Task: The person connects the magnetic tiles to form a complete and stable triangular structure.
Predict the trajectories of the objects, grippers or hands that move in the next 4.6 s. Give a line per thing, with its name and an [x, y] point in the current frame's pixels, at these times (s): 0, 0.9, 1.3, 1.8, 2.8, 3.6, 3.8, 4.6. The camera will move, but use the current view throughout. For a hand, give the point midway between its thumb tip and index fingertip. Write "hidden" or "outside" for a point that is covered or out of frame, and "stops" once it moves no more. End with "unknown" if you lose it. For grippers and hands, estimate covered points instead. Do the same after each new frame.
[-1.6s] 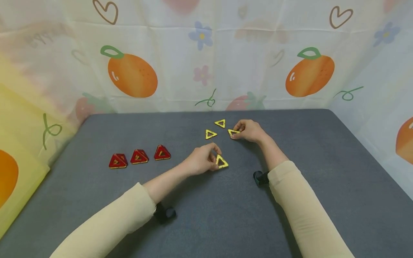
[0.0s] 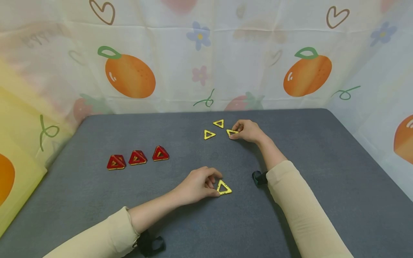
yellow and red triangular magnetic tile: [232, 133] [232, 133] [235, 134] [233, 148] [229, 180] [228, 185] stops
right hand: [228, 133] [228, 133] [231, 131] [229, 146] [226, 179] [223, 187] stops

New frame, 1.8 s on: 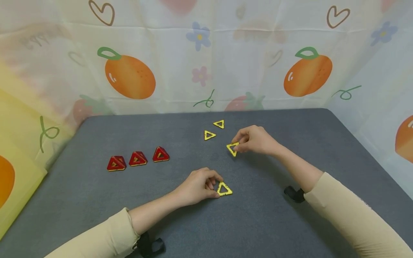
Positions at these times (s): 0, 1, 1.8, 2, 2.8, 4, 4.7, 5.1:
yellow and red triangular magnetic tile: [233, 149] [230, 181] [228, 186] stops
left hand: [218, 189] [218, 189] [215, 191] [216, 191] [217, 191] [202, 132] stops
right hand: [229, 147] [226, 180] [224, 188] stops

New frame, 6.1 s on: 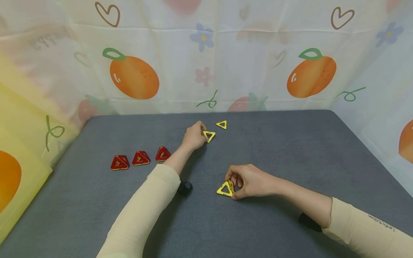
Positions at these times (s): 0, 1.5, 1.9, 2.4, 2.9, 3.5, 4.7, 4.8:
yellow and red triangular magnetic tile: [209, 136] [220, 170] [217, 179] [219, 183] [222, 185] stops
left hand: [204, 134] [216, 166] [213, 176] [215, 180] [219, 185] [221, 186] [220, 190] [219, 189]

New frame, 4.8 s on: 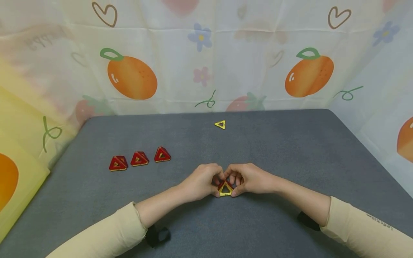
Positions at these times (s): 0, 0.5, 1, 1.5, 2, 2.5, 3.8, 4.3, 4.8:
right hand: [223, 187] [227, 178] [227, 155] [224, 129] [220, 122] [219, 123] [223, 125] [220, 122] [220, 124]

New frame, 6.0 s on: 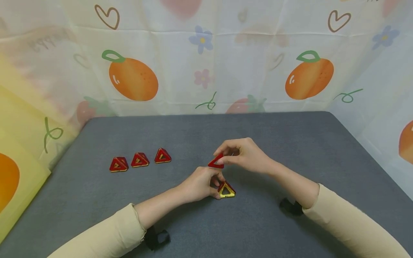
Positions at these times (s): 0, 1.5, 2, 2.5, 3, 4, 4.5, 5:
yellow and red triangular magnetic tile: [217, 162] [226, 189] [225, 190] [226, 190] [227, 190] [227, 190] [227, 190] [224, 186]
right hand: [214, 160] [222, 188] [222, 187] [228, 191] [227, 192] [227, 191] [227, 190] [224, 186]

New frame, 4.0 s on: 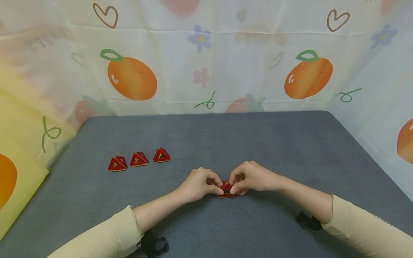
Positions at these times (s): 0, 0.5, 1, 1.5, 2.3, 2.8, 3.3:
yellow and red triangular magnetic tile: [225, 194] [225, 194] [223, 189] [215, 181] [190, 155] [182, 147] [187, 153]
yellow and red triangular magnetic tile: [230, 187] [230, 187] [227, 182] [219, 174] [194, 149] [185, 141] [190, 148]
yellow and red triangular magnetic tile: [223, 187] [223, 187] [220, 182] [213, 174] [188, 149] [179, 141] [183, 148]
yellow and red triangular magnetic tile: [226, 190] [226, 189] [224, 185] [215, 177] [190, 152] [182, 144] [187, 151]
left hand: [220, 189] [220, 189] [217, 184] [209, 176] [185, 150] [175, 143] [180, 148]
right hand: [226, 191] [226, 190] [223, 186] [215, 177] [192, 153] [183, 145] [187, 150]

